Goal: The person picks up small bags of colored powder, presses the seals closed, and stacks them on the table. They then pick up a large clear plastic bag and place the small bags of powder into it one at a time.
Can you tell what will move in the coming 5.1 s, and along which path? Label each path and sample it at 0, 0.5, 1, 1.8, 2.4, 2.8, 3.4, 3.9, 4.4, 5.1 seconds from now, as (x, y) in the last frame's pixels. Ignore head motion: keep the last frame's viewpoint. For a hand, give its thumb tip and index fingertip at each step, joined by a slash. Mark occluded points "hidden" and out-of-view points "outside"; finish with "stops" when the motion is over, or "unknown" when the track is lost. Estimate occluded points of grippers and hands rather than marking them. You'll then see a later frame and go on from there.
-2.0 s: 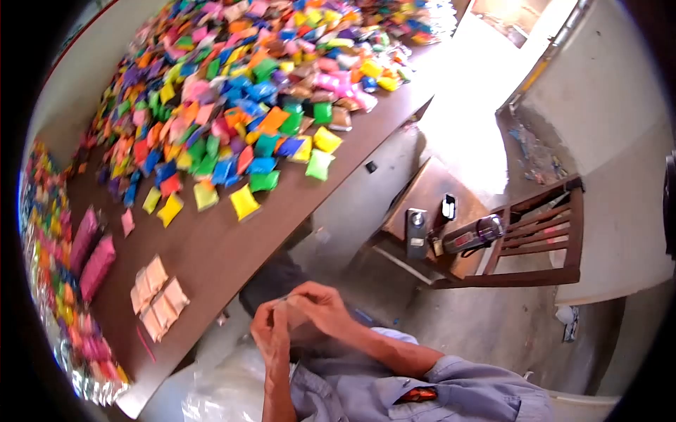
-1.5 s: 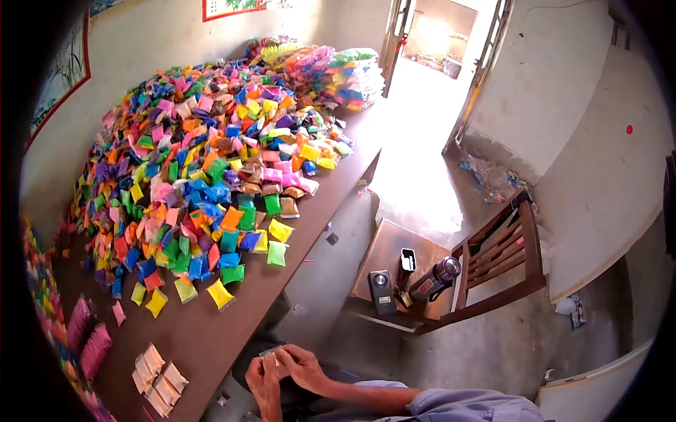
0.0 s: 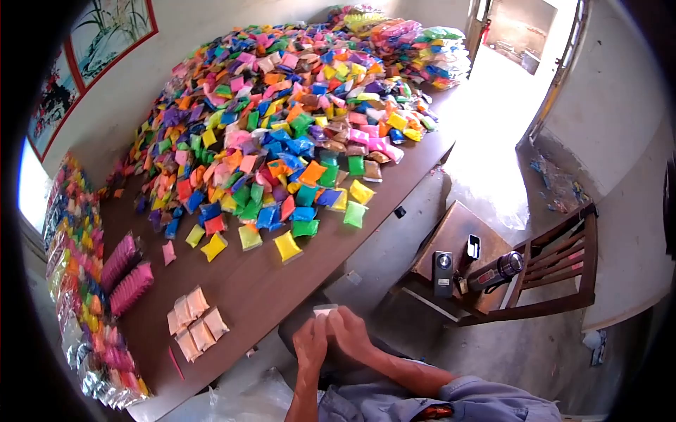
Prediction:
small bag of peach powder: (326, 315) (332, 313) (330, 312) (329, 322) (325, 329) (324, 335) (316, 328) (314, 332) stops
left hand: (321, 317)/(320, 325) (325, 318)/(324, 325) (327, 317)/(322, 327) (320, 320)/(323, 328) (316, 324)/(316, 327) (317, 325)/(318, 329) (306, 316)/(306, 319) (304, 322)/(306, 324) (306, 321)/(308, 322) (305, 328)/(306, 328)
right hand: (335, 312)/(333, 317) (338, 310)/(335, 315) (341, 308)/(337, 315) (335, 313)/(329, 320) (332, 319)/(331, 324) (328, 323)/(326, 326) (321, 317)/(319, 319) (317, 320)/(318, 322) stops

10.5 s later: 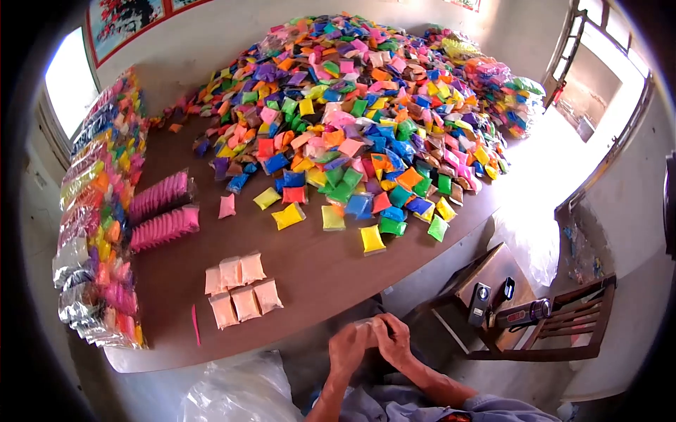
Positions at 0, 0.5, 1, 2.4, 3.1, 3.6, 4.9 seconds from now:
small bag of peach powder: (368, 332) (352, 330) (343, 326) (327, 307) (332, 278) (332, 278) (334, 265)
left hand: (364, 326)/(361, 330) (348, 328)/(348, 330) (343, 333)/(342, 334) (315, 299)/(313, 295) (323, 267)/(320, 274) (322, 266)/(320, 277) (334, 272)/(329, 284)
right hand: (376, 320)/(375, 320) (361, 319)/(361, 319) (352, 318)/(353, 319) (330, 296)/(328, 291) (336, 265)/(338, 263) (336, 266)/(339, 264) (344, 255)/(347, 257)

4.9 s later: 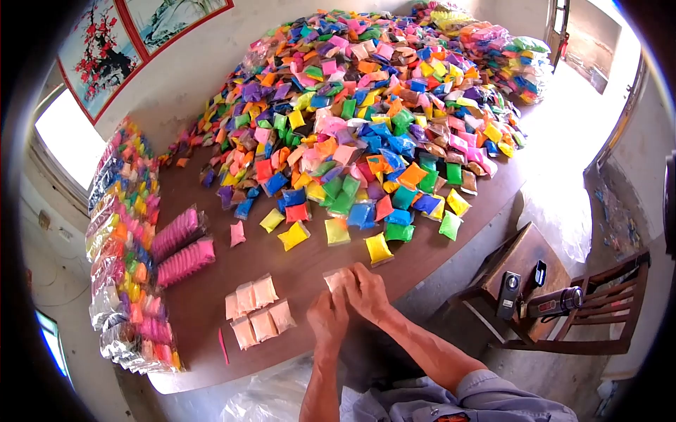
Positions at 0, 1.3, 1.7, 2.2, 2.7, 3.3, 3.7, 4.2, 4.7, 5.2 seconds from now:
small bag of peach powder: (337, 283) (336, 284) (333, 293) (334, 297) (333, 295) (332, 291) (336, 285) (336, 281) (339, 274) (339, 274)
left hand: (338, 290)/(336, 301) (331, 288)/(330, 294) (325, 289)/(324, 291) (325, 288)/(326, 291) (326, 289)/(326, 294) (326, 288)/(327, 298) (334, 288)/(332, 300) (333, 288)/(332, 287) stops
right hand: (345, 273)/(350, 274) (342, 276)/(344, 276) (339, 284)/(340, 281) (338, 286)/(339, 283) (338, 281)/(341, 280) (337, 282)/(342, 284) (343, 274)/(352, 281) (344, 273)/(349, 276) (345, 272)/(350, 265) (343, 278)/(346, 268)

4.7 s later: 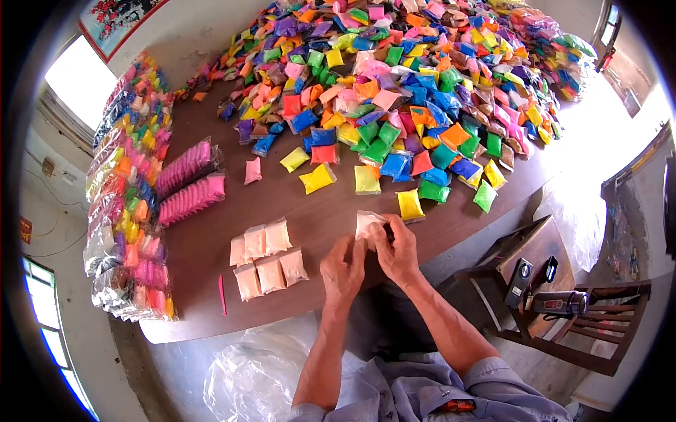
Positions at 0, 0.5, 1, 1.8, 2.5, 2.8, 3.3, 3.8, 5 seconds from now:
small bag of peach powder: (368, 227) (366, 227) (362, 233) (359, 245) (358, 245) (358, 244) (365, 239) (366, 236) (361, 257)
left hand: (358, 240)/(356, 235) (360, 238)/(356, 240) (358, 238)/(355, 239) (350, 241)/(347, 240) (348, 241)/(348, 238) (349, 240)/(349, 239) (353, 243)/(354, 241) (345, 294)/(340, 284) (231, 338)/(225, 324)
right hand: (374, 225)/(379, 219) (370, 232)/(375, 222) (371, 232)/(372, 226) (366, 239)/(367, 235) (369, 236)/(369, 233) (371, 233)/(370, 231) (375, 227)/(374, 228) (378, 226)/(376, 227) (371, 282)/(365, 268)

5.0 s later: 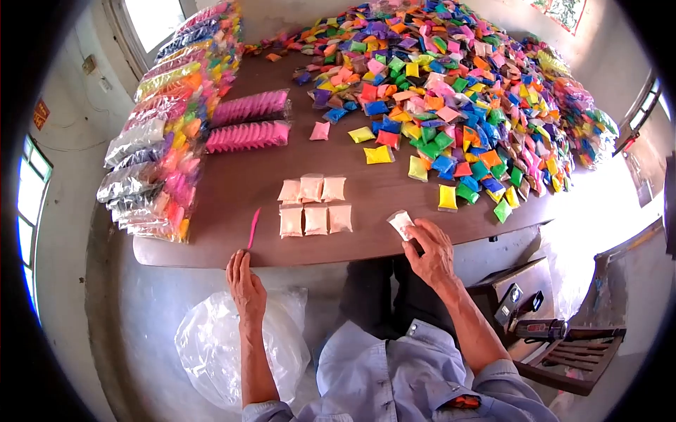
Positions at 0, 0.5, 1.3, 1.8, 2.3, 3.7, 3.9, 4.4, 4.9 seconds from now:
small bag of peach powder: (402, 225) (400, 221) (338, 213) stops
left hand: (248, 272)/(248, 255) (251, 263)/(246, 254) (252, 265)/(246, 254) (256, 266)/(251, 254) (358, 296)/(352, 282) (344, 284)/(363, 280) (375, 295)/(379, 291) (382, 309)/(383, 305) (378, 303)/(379, 303)
right hand: (409, 244)/(410, 229) (405, 237)/(408, 224) (334, 230)/(335, 217) (349, 261)/(347, 242) (381, 310)/(373, 297) (451, 262)/(400, 261) (450, 261)/(400, 259) (430, 286)/(395, 263) (424, 290)/(396, 260)

